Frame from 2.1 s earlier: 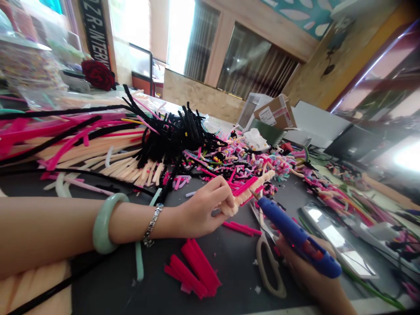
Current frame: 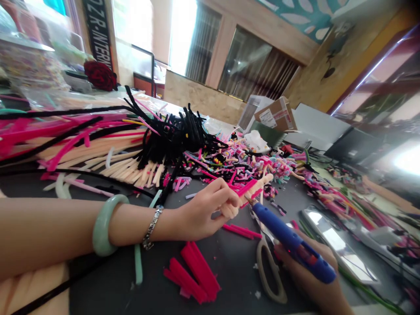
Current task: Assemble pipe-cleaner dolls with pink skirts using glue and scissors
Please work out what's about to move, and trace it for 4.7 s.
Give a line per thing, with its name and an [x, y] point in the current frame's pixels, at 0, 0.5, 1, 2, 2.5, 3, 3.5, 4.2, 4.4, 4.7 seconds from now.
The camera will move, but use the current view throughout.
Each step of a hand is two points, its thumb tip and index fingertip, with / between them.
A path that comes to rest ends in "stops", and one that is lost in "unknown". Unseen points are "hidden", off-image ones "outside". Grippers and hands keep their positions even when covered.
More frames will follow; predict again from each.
blue hot glue gun: [293, 242] [300, 238] [301, 238] [299, 238] [297, 240] [299, 239] [300, 238] [295, 246] [291, 246] [293, 239]
right hand: [277, 245]/[275, 234] [280, 242]/[280, 237] [281, 242]/[281, 242] [278, 243]/[281, 249] [276, 247]/[280, 250] unknown

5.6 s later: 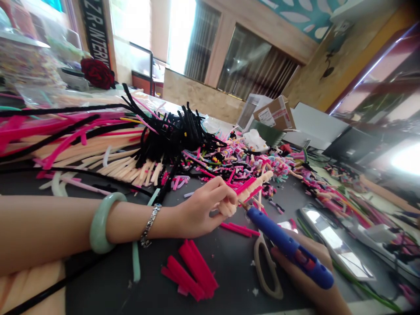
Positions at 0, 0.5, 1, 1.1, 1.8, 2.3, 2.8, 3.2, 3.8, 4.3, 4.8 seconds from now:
blue hot glue gun: [289, 246] [295, 232] [289, 242] [289, 241] [288, 239] [284, 245] [290, 239] [288, 241] [279, 246] [284, 234] [285, 236]
left hand: [227, 208]/[234, 210] [228, 207]/[236, 208] [228, 209]/[232, 207] [229, 209]/[232, 207] [228, 209]/[232, 209] [229, 210]/[233, 208] [228, 210]/[233, 207] [227, 208]/[230, 199] [231, 207]/[233, 197] [232, 208]/[232, 202] [231, 207]/[231, 203]
right hand: [273, 248]/[270, 237] [277, 239]/[275, 227] [271, 247]/[270, 236] [273, 246]/[271, 234] [273, 245]/[272, 231] [275, 251]/[271, 234] [275, 244]/[274, 228] [277, 247]/[276, 230] [275, 250]/[272, 231] [277, 241]/[276, 225] [276, 244]/[277, 230]

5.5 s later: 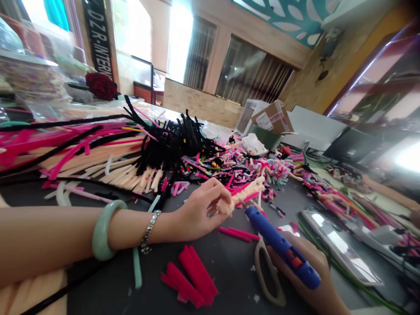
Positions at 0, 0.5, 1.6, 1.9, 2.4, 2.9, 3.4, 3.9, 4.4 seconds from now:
blue hot glue gun: [282, 246] [290, 243] [288, 245] [288, 245] [290, 244] [293, 252] [294, 247] [297, 244] [297, 253]
beige and pink pipe-cleaner doll: [244, 193] [245, 193] [250, 196] [250, 196] [250, 195] [250, 194] [249, 193] [249, 195] [252, 197]
left hand: [229, 213]/[229, 208] [230, 213]/[236, 209] [230, 213]/[236, 213] [230, 213]/[237, 212] [230, 213]/[236, 212] [230, 212]/[234, 213] [230, 214]/[235, 210] [230, 215]/[236, 211] [230, 216]/[236, 216]
right hand: [275, 250]/[273, 238] [274, 247]/[275, 233] [272, 246]/[279, 247] [272, 246]/[281, 250] [273, 248]/[281, 248] [275, 249]/[284, 253] [274, 246]/[282, 247] [275, 243]/[283, 245] [281, 251]/[279, 235]

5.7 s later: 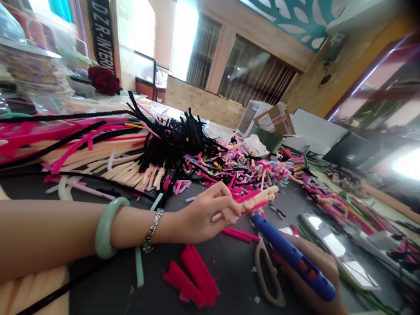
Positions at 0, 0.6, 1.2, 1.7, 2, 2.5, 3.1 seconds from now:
blue hot glue gun: [293, 255] [294, 251] [290, 255] [292, 248] [288, 247] [275, 249] [311, 234]
beige and pink pipe-cleaner doll: [255, 200] [255, 199] [255, 201] [253, 199] [251, 199] [248, 193] [245, 191]
left hand: [234, 217]/[240, 218] [233, 216]/[240, 218] [234, 217]/[241, 220] [235, 217]/[239, 217] [234, 216]/[238, 215] [233, 211]/[237, 209] [231, 210]/[234, 207]
right hand: [283, 255]/[276, 242] [282, 251]/[277, 239] [281, 254]/[275, 240] [284, 247]/[280, 236] [285, 247]/[280, 233] [290, 245]/[278, 229] [295, 233]/[300, 223]

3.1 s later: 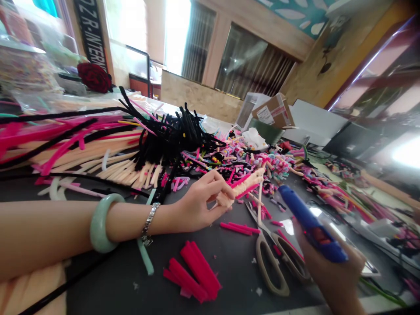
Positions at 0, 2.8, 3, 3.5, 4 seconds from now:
blue hot glue gun: [312, 225] [297, 211] stops
beige and pink pipe-cleaner doll: [243, 186] [236, 179] stops
bunch of short pink pipe cleaners: [194, 273] [194, 273] [194, 273] [212, 247] [218, 248]
left hand: [230, 205]/[233, 201] [225, 196]/[229, 192] [224, 195]/[229, 191] [224, 196]/[228, 192] [226, 200]/[229, 195]
right hand: [295, 225]/[300, 215] [255, 279]/[243, 301] [209, 294]/[209, 288] [227, 252]/[228, 259] [255, 227]/[244, 231]

